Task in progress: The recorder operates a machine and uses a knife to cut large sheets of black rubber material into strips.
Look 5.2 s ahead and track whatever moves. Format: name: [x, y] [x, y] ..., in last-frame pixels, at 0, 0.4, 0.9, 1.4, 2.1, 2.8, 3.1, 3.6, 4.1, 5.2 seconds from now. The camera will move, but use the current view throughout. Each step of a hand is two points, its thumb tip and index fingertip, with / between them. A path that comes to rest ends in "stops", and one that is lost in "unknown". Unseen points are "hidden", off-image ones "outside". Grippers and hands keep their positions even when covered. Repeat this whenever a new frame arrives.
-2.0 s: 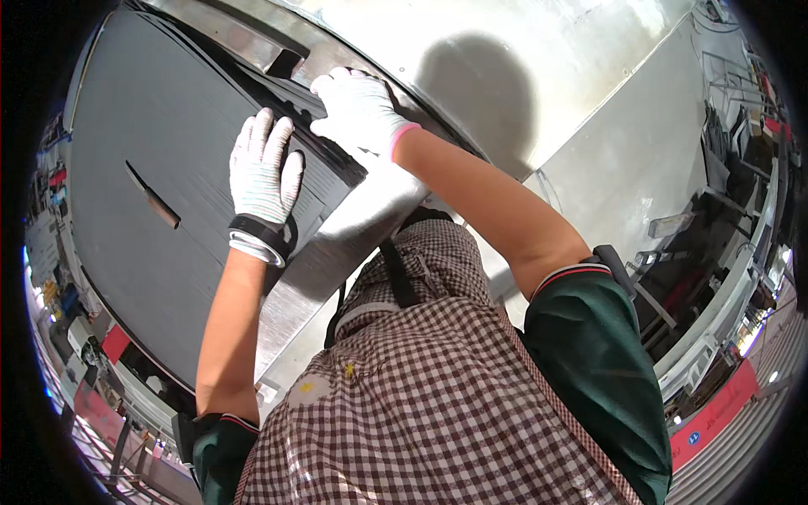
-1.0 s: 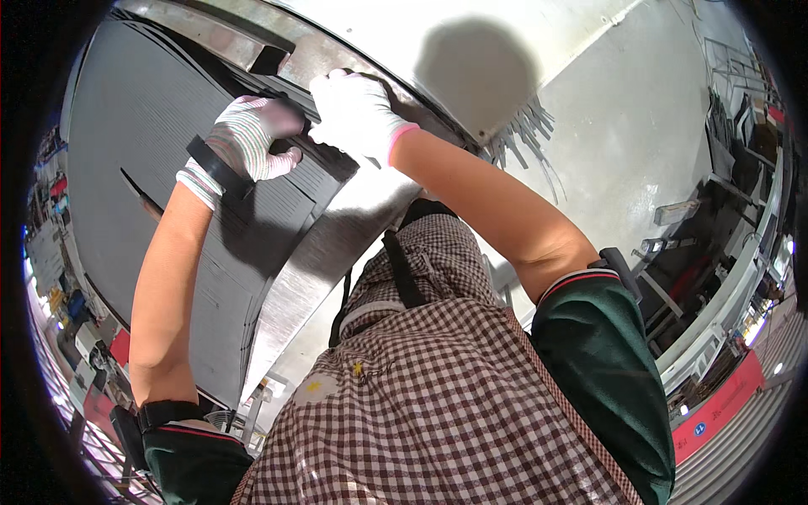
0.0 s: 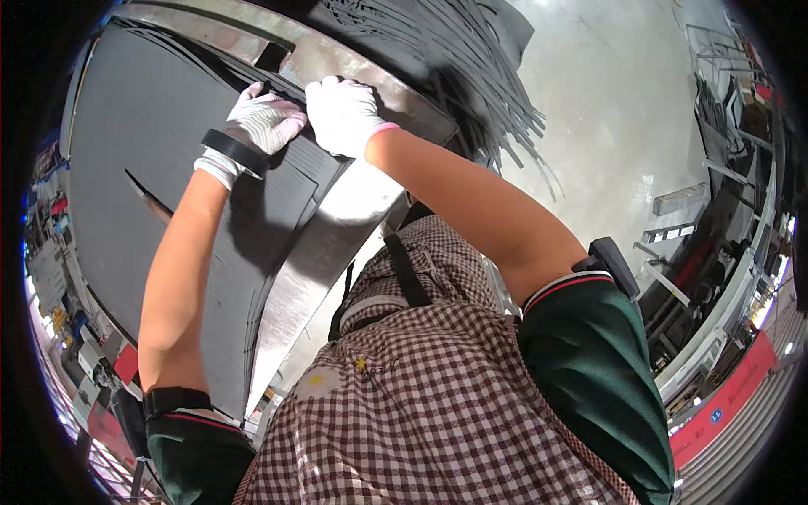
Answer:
bundle of black rubber strips: [246, 72] [262, 68] [501, 175] [476, 92] hidden hidden hidden hidden hidden hidden
left hand: [293, 127]/[294, 121] [309, 109]/[302, 110] [317, 117]/[306, 116] [291, 155]/[294, 154] [316, 155]/[313, 148] [351, 123]/[355, 111] [369, 111]/[371, 103] [351, 141]/[350, 144] [347, 152]/[351, 149] [346, 142]/[349, 129]
right hand: [321, 116]/[323, 97] [348, 114]/[353, 103] [589, 334]/[596, 332] [517, 86]/[508, 92] [286, 87]/[285, 52] [199, 81]/[213, 52] [176, 56]/[191, 30] [186, 76]/[202, 52] [171, 71]/[186, 53] [136, 45]/[149, 30]

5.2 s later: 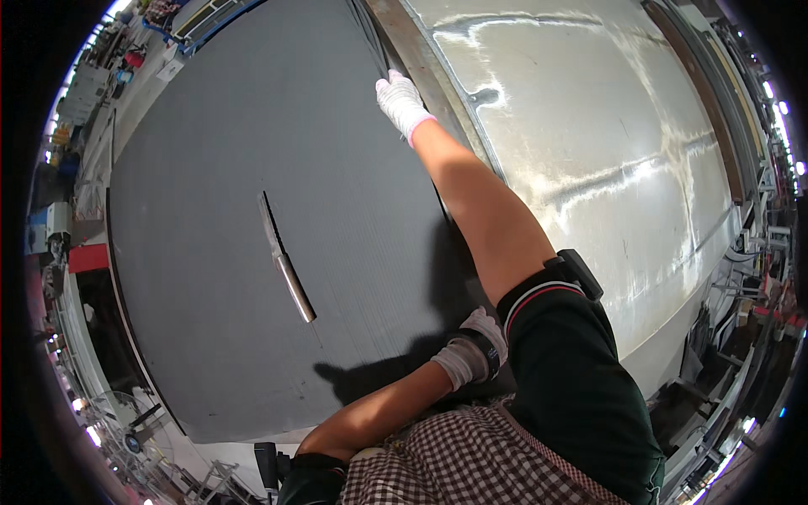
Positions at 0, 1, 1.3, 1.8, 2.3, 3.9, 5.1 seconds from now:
metal-handled knife: [284, 259] [284, 259] [284, 259] [284, 259] [284, 259] [198, 406] [169, 385]
long square metal bar: [439, 101] [439, 101] [439, 101] [454, 182] [490, 315] hidden hidden
left hand: [495, 348]/[496, 336] [501, 377]/[496, 363] [493, 382]/[493, 367] [488, 406]/[474, 399] [504, 397]/[519, 387] [257, 498]/[244, 492] [145, 416]/[141, 410]
right hand: [378, 79]/[390, 71] [374, 61]/[381, 53] [373, 75]/[390, 66] [444, 228]/[467, 197] [496, 327]/[489, 321] [212, 415]/[196, 395] [164, 391]/[167, 385]

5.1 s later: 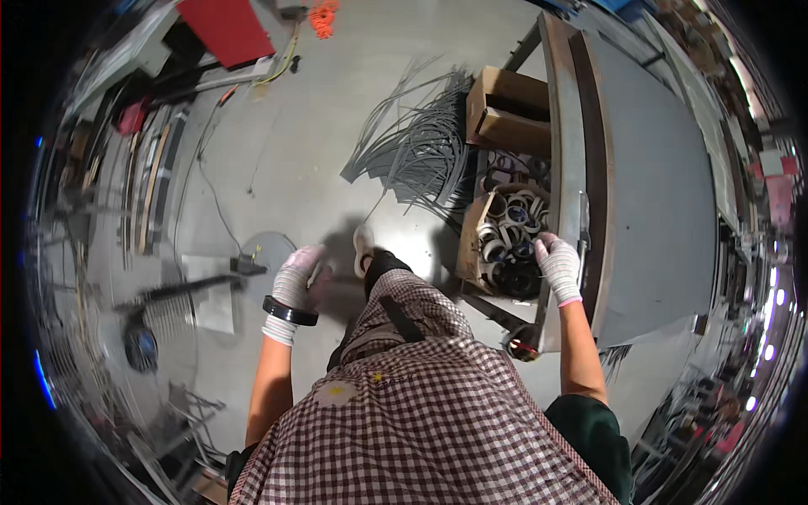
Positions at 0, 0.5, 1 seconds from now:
left hand: [323, 271]/[321, 251] [244, 187]/[247, 196] [320, 14]/[318, 20]
right hand: [537, 241]/[540, 236] [418, 145]/[423, 145] [433, 84]/[437, 91]

